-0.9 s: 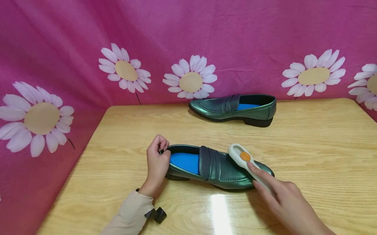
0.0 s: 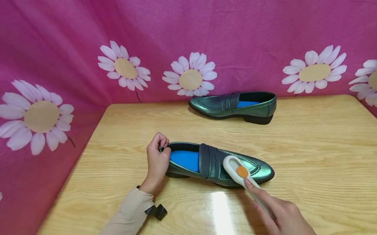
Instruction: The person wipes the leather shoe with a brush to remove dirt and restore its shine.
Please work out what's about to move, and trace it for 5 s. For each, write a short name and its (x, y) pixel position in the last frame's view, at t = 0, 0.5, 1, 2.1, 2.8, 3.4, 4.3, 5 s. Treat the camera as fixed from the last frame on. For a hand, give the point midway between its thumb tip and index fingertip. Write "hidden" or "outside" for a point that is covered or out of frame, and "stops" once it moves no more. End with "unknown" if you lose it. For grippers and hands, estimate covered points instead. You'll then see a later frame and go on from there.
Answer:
white shoe brush with orange button: (247, 181) (237, 159) (247, 193) (248, 194) (233, 153) (234, 175) (231, 170) (225, 204)
right hand: (246, 185) (236, 163) (244, 199) (251, 205) (232, 155) (233, 179) (229, 176) (226, 219)

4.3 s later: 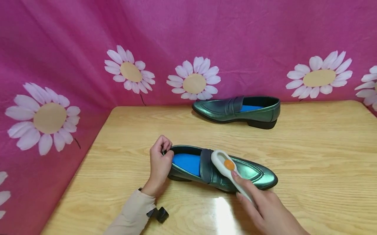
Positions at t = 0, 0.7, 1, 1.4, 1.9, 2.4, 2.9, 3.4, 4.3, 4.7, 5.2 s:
white shoe brush with orange button: (234, 174) (227, 209) (229, 197) (234, 172) (224, 158) (224, 168) (222, 189) (223, 156) (225, 173) (232, 180) (247, 197)
right hand: (232, 180) (228, 223) (234, 209) (237, 176) (226, 162) (226, 171) (226, 189) (225, 160) (230, 179) (237, 187) (252, 199)

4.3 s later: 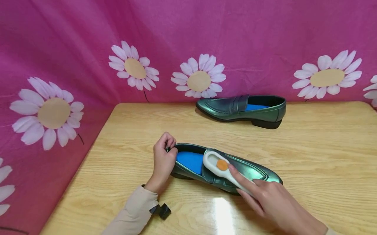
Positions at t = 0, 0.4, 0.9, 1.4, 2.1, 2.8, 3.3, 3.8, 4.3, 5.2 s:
metallic green leather loafer: (224, 170) (224, 169) (223, 169) (220, 167) (224, 156) (223, 159) (223, 163) stops
white shoe brush with orange button: (229, 173) (236, 180) (251, 197) (274, 178) (298, 161) (295, 166) (282, 171) (271, 177) (277, 171) (267, 173)
left hand: (176, 146) (176, 146) (176, 145) (172, 151) (176, 159) (175, 173) (175, 178) stops
right hand: (234, 179) (242, 187) (256, 200) (276, 183) (300, 166) (292, 172) (280, 176) (276, 181) (276, 179) (272, 179)

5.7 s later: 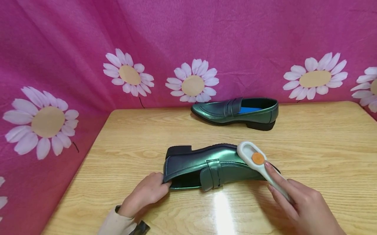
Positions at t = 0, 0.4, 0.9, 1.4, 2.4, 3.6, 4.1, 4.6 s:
white shoe brush with orange button: (264, 168) (260, 172) (256, 176) (261, 169) (247, 170) (249, 162) (239, 171) (246, 161)
right hand: (265, 177) (263, 180) (262, 181) (263, 177) (254, 175) (250, 171) (246, 175) (247, 171)

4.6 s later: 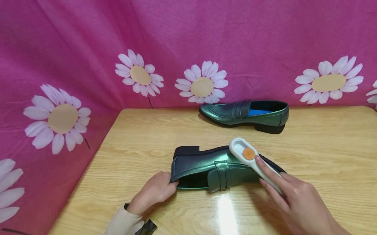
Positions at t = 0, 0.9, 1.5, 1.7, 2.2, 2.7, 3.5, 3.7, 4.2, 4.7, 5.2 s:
white shoe brush with orange button: (255, 164) (237, 173) (231, 178) (236, 172) (230, 179) (228, 178) (224, 177) (228, 170) (220, 178) (212, 182) (206, 186)
left hand: (177, 182) (177, 186) (177, 194) (179, 192) (180, 186) stops
right hand: (256, 174) (242, 178) (236, 182) (238, 180) (232, 184) (233, 182) (228, 182) (229, 180) (226, 184) (218, 187) (213, 187)

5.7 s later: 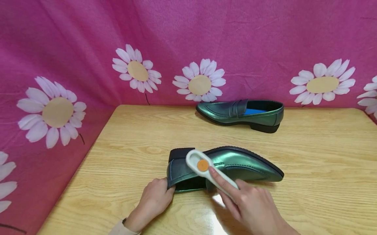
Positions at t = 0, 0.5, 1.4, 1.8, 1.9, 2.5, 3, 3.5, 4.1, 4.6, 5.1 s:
white shoe brush with orange button: (210, 173) (212, 167) (201, 167) (195, 170) (200, 165) (176, 181) (176, 187) (178, 178) (177, 166) (197, 167) (211, 174)
right hand: (215, 177) (212, 176) (203, 177) (200, 178) (201, 177) (185, 182) (184, 188) (183, 180) (181, 175) (199, 178) (215, 180)

